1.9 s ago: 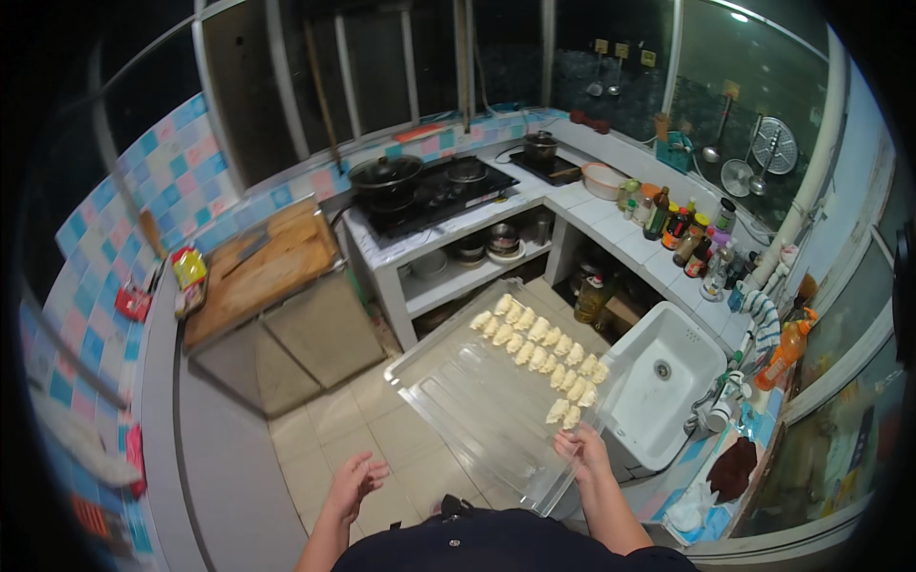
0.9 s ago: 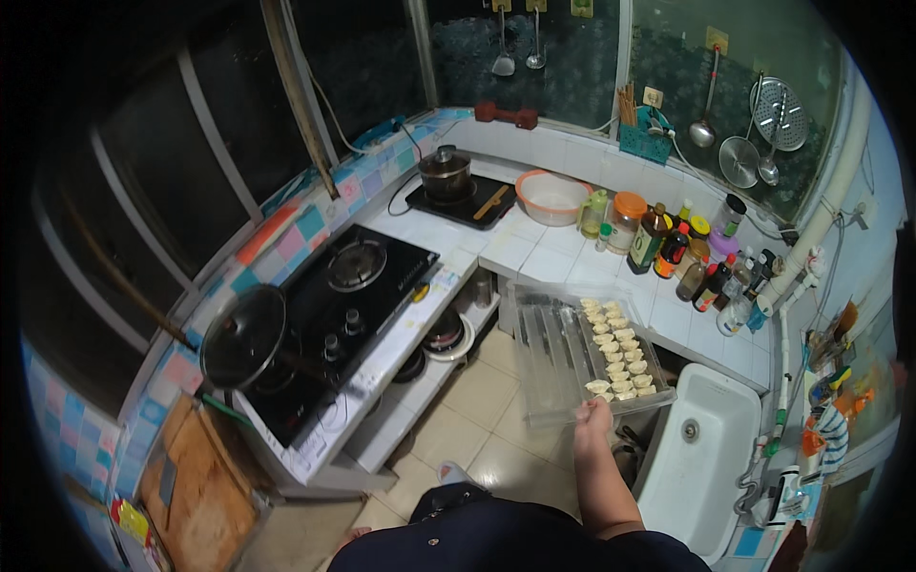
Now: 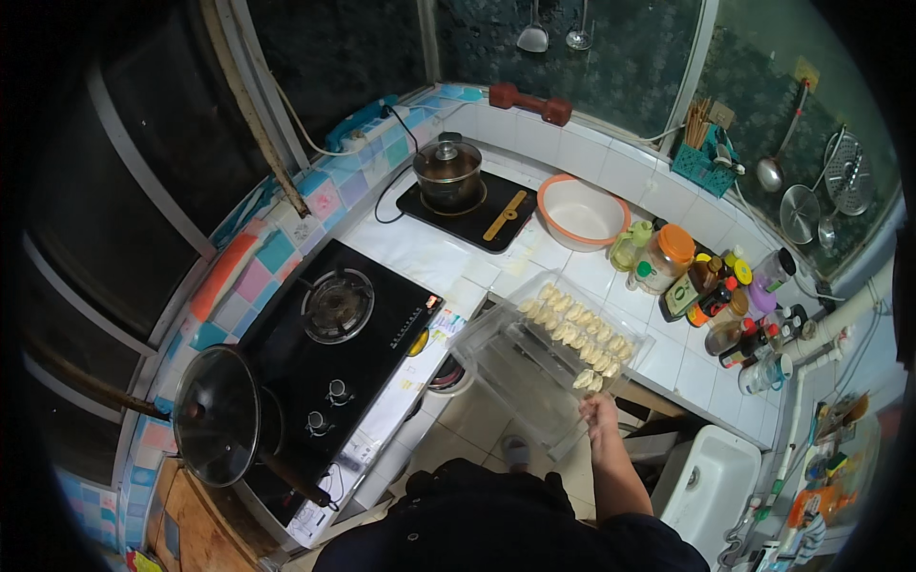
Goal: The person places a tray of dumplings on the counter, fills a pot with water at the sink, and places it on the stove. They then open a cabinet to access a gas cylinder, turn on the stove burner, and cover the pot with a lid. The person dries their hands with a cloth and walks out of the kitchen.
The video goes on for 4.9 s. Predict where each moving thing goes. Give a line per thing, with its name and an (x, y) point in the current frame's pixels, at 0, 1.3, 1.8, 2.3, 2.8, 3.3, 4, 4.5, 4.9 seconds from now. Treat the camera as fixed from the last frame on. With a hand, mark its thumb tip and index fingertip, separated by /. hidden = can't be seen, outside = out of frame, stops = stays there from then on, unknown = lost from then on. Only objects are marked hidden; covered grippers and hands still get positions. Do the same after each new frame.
clear plastic tray of dumplings: (551, 357) (566, 319) (570, 315) stops
black wok with glass lid: (219, 415) (219, 415) (219, 415) (220, 418) (269, 353) (316, 277) stops
right hand: (591, 399)/(594, 395) (614, 346)/(634, 342) (618, 339)/(637, 341) (639, 343)/(663, 345) (648, 354)/(665, 352) (661, 422)/(668, 413) (660, 354)/(661, 347) (673, 352)/(672, 351) (672, 398)/(675, 401)

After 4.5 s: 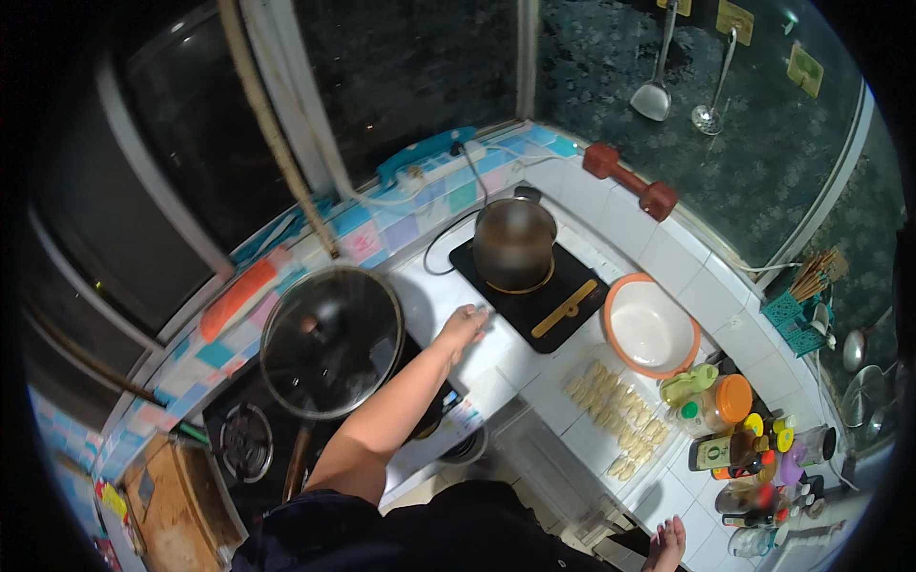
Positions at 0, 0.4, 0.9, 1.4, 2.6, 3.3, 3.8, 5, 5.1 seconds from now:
steel pot with black handles: (514, 245) (512, 242) (542, 284) (654, 540) (681, 548) outside outside outside outside
amber glass pot lid with steel knob: (515, 229) (515, 229) (547, 278) (683, 558) (690, 520) stops
left hand: (487, 311)/(475, 309) (493, 267)/(495, 265) (509, 335)/(514, 331) (578, 552)/(589, 550) (621, 541)/(628, 544) outside outside outside outside
right hand: (673, 527)/(675, 518) outside/(651, 569) (658, 493)/(669, 480) (642, 554)/(667, 530) outside unknown

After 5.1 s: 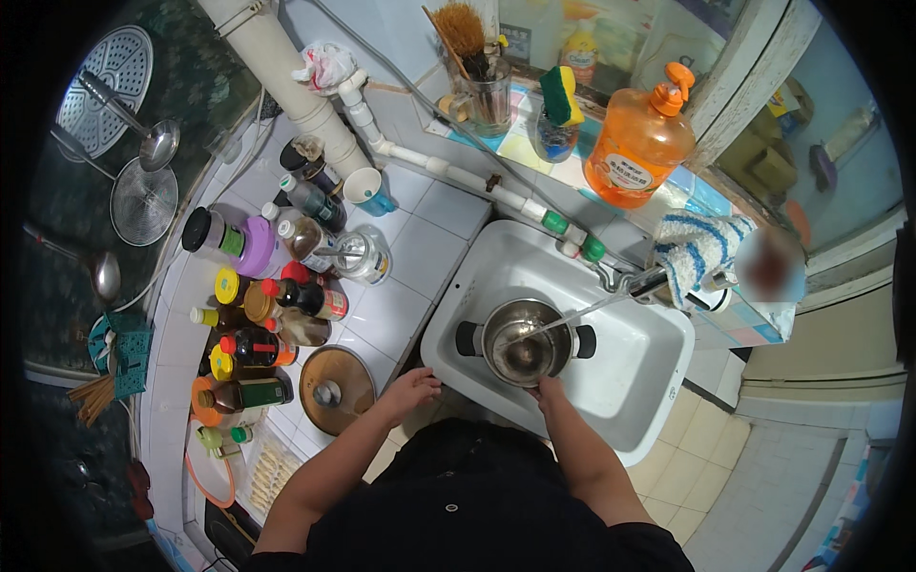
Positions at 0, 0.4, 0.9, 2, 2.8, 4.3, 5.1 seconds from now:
left hand: (432, 387)/(432, 371) (433, 396)/(436, 384) (433, 393)/(437, 384) (423, 435)/(424, 425) (423, 423)/(426, 420) (454, 433)/(454, 420) (441, 494)/(441, 480)
right hand: (536, 376)/(535, 371) (527, 382)/(529, 377) (590, 386)/(585, 387) (633, 376)/(638, 359) (635, 374)/(636, 364) (695, 266)/(715, 247) (648, 409)/(661, 384)

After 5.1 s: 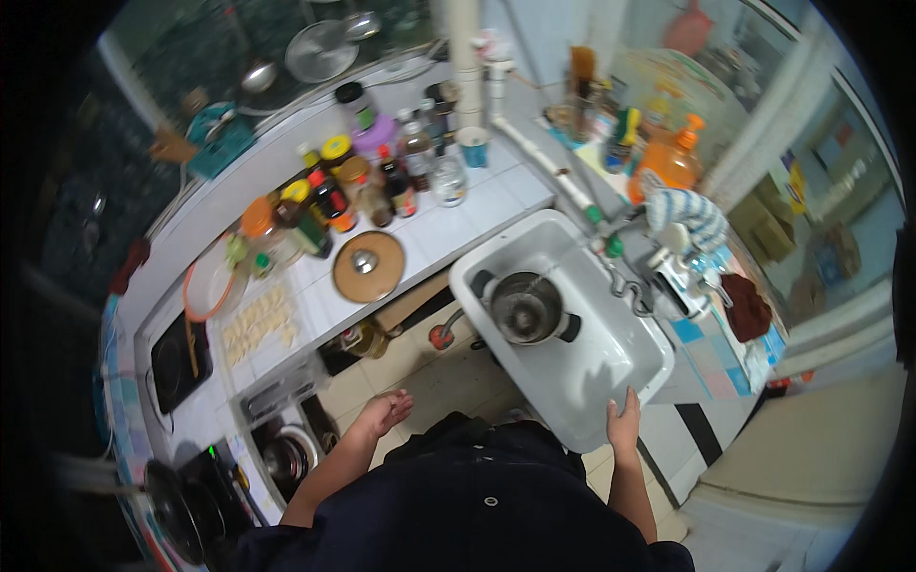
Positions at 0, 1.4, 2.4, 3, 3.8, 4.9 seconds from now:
left hand: (397, 402)/(404, 393) (369, 478)/(374, 476) (386, 481)/(388, 477) (373, 471)/(377, 467) (376, 445)/(381, 443) (374, 425)/(378, 428)
right hand: (613, 402)/(631, 386) (532, 369)/(531, 361) (543, 351)/(541, 348) (541, 355)/(539, 351) (582, 363)/(577, 360) (590, 424)/(589, 419)

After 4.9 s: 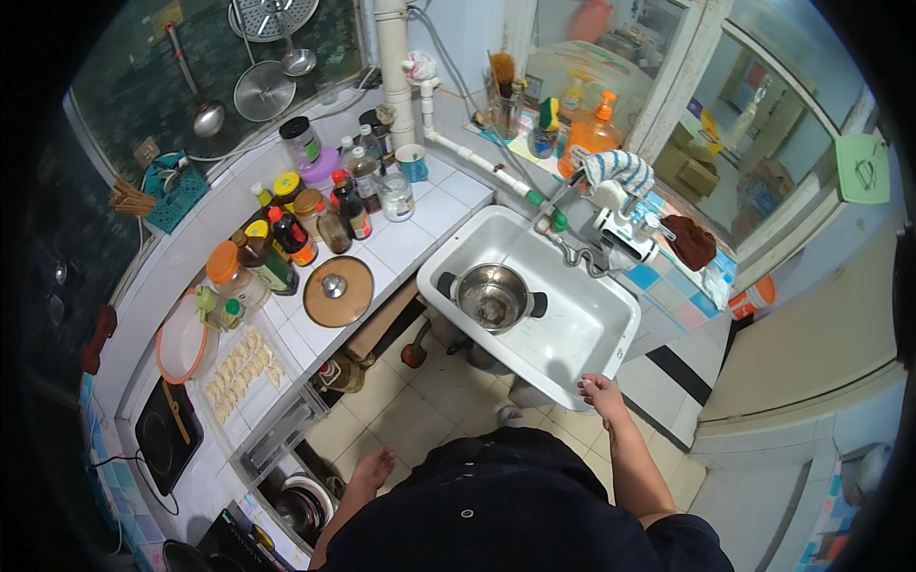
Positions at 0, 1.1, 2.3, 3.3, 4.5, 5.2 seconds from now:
dark brown cloth: (690, 240) (690, 240) (690, 240) (690, 240) (690, 240) (704, 260)
left hand: (380, 447)/(385, 449) (465, 412)/(470, 411) (486, 361)/(490, 358) (497, 393)/(500, 390) (612, 287)/(612, 289) (638, 268)/(628, 275)
right hand: (586, 380)/(583, 377) (631, 233)/(643, 219) (627, 228)/(638, 215) (634, 224)/(644, 213) (666, 291)/(664, 278) (714, 246)/(716, 235)

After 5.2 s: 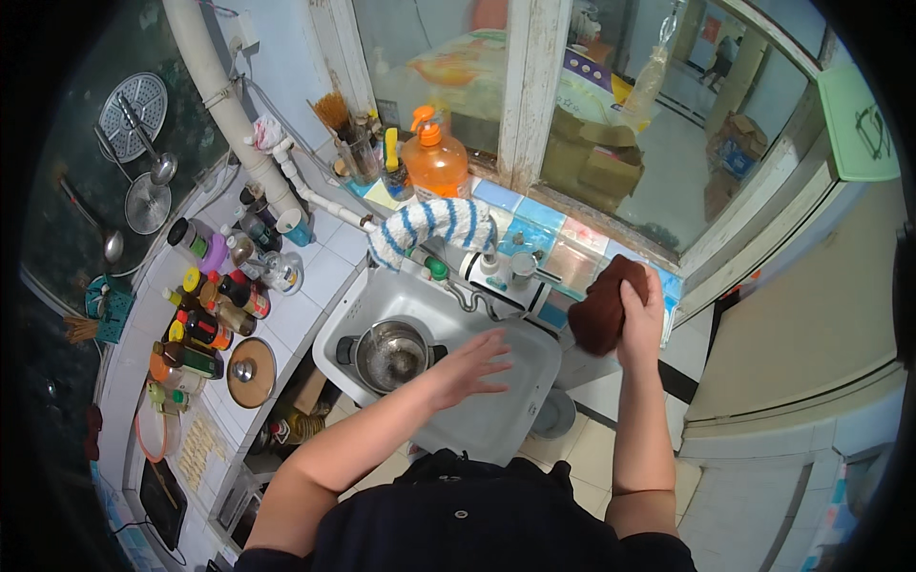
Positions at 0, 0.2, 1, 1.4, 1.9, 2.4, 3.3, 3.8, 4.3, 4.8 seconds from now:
steel pot with black handles: (392, 355) (392, 355) (392, 355) (392, 355) (392, 355) (392, 355) (392, 355) (392, 355) (397, 359) (409, 363)
dark brown cloth: (604, 306) (526, 365) (571, 369) (594, 267) stops
left hand: (495, 339)/(502, 337) (527, 327)/(552, 340) (474, 384)/(481, 387) (472, 362)/(480, 371) (513, 337)/(544, 335) (510, 334)/(523, 332) (496, 350)/(520, 353) (355, 363)/(359, 358) (359, 351)/(356, 356) (370, 353)/(360, 357)
right hand: (620, 283)/(625, 264) (545, 355)/(555, 323) (612, 341)/(613, 327) (618, 254)/(630, 235) (528, 349)/(529, 330) (547, 346)/(541, 321) (496, 368)/(494, 357) (479, 370)/(483, 364) (448, 358)/(464, 365) (470, 360)/(468, 366)

